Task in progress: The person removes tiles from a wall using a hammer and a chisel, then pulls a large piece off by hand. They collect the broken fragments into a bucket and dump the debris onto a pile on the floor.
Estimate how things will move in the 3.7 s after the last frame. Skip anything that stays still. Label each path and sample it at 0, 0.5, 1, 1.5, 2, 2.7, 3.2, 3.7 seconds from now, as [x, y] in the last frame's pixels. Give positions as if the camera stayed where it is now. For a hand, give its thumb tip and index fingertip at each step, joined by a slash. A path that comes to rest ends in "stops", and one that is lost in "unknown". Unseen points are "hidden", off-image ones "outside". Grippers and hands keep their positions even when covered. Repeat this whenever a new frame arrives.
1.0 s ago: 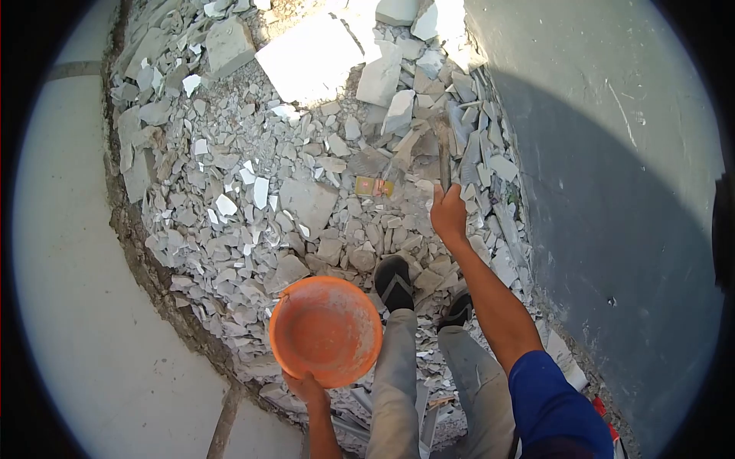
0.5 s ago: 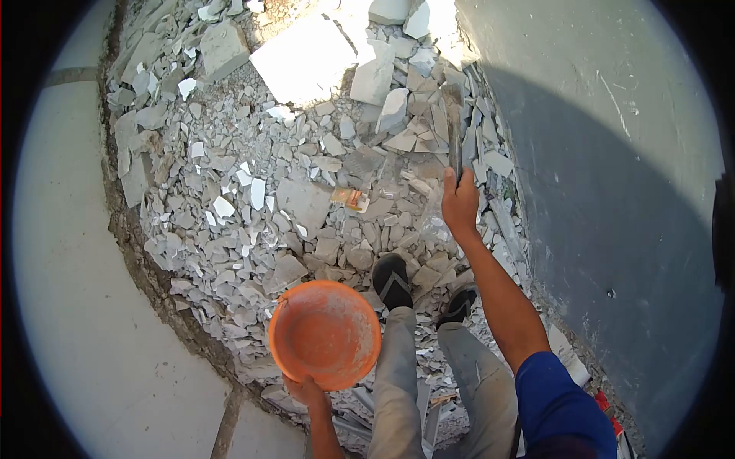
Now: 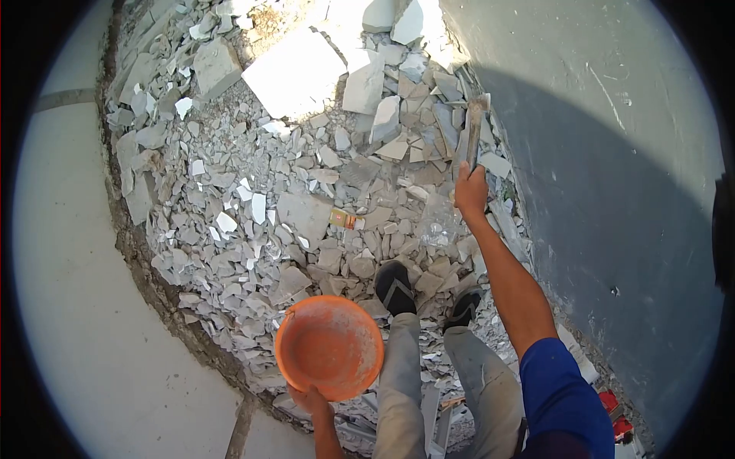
orange plastic basin: [330, 348] [321, 342] [323, 348] [330, 356] [333, 362] [347, 377] [317, 370] [317, 375]
flat wooden stick: [473, 138] [464, 145] [452, 161] [417, 194] [458, 196] [461, 129] [447, 111] [461, 113]
left hand: [313, 385]/[291, 374] [305, 383]/[282, 371] [308, 386]/[285, 374] [316, 395]/[293, 383] [320, 400]/[296, 391] [344, 419]/[315, 406] [318, 418]/[292, 402] [315, 419]/[290, 403]
right hand: [462, 162]/[468, 173] [451, 176]/[461, 179] [432, 200]/[444, 194] [419, 219]/[431, 217] [459, 219]/[469, 219] [461, 150]/[470, 152] [446, 131]/[453, 138] [450, 138]/[457, 145]

